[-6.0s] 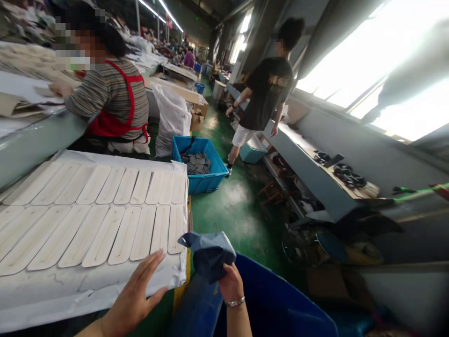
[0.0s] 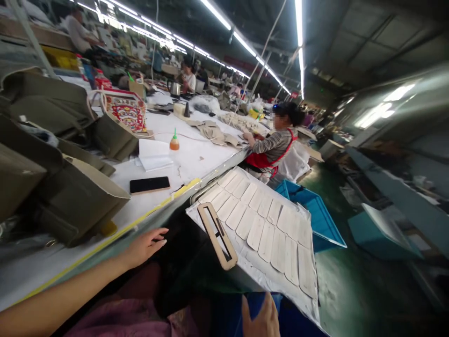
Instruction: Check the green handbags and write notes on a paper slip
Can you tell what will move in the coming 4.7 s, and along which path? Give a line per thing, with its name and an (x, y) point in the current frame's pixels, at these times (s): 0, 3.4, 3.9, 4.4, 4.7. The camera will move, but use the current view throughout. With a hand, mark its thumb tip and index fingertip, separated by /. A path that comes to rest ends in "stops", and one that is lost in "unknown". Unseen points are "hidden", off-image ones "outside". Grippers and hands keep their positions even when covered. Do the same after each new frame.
red oval case: hidden hidden hidden (171, 152) (175, 167)
left hand: (166, 240)/(168, 232) (163, 144)/(158, 146) (162, 146)/(159, 144) (175, 149)/(171, 147) (178, 162)/(179, 163)

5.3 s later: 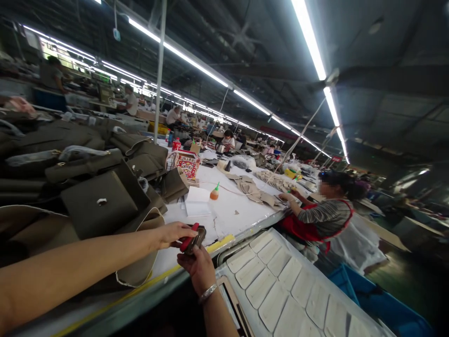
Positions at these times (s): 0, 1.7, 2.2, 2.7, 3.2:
red oval case: (192, 239) (202, 206) (204, 210) stops
small metal tool: (196, 240) hidden (242, 252) hidden hidden
left hand: (198, 232)/(197, 236) (207, 208)/(203, 206) (231, 224)/(229, 229) unknown

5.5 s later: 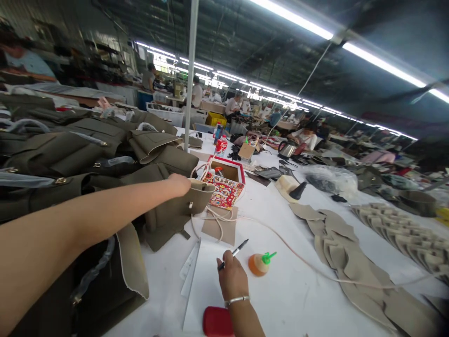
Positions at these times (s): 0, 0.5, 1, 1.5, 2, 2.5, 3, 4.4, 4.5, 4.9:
olive green handbag: (177, 210) (165, 171) (159, 167) (154, 164) (153, 163) (151, 168) (197, 208) stops
black pen: (234, 254) (225, 275) (202, 254) (177, 224) (175, 214) (197, 243) outside outside outside outside
beige paper slip: hidden (171, 218) (171, 218) (171, 218) (168, 216) (178, 240) outside outside stops
left hand: (186, 194)/(186, 189) (165, 137)/(157, 136) unknown
right hand: (222, 260)/(223, 260) (214, 284)/(215, 277) (195, 266)/(193, 260) (171, 236)/(170, 234) (175, 224)/(173, 224) (195, 250)/(189, 248) outside outside outside outside

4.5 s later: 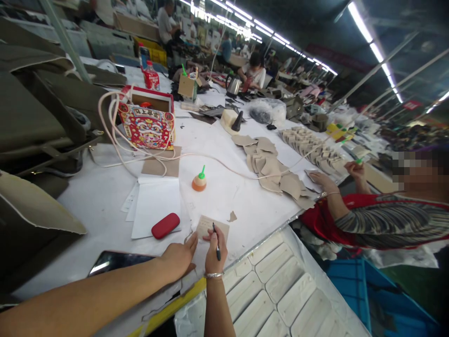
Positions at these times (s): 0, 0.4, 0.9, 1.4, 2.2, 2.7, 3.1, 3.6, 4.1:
black pen: (216, 242) (207, 244) (201, 247) stops
right hand: (216, 234)/(215, 228) (205, 233)/(204, 232) (199, 235)/(199, 236) (199, 235)/(197, 238) stops

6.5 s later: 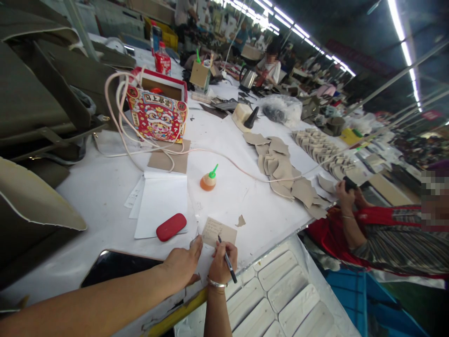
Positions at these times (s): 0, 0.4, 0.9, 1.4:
black pen: (227, 259) (228, 259) (229, 259) (216, 240)
beige paper slip: (219, 234) (219, 238) (220, 240) (146, 170)
left hand: (196, 277)/(202, 242) (208, 246)/(205, 234) (212, 235)/(211, 236) (122, 174)/(122, 173)
right hand: (226, 245)/(223, 245) (228, 249)/(230, 240) (229, 251)/(231, 242) (215, 234)/(219, 222)

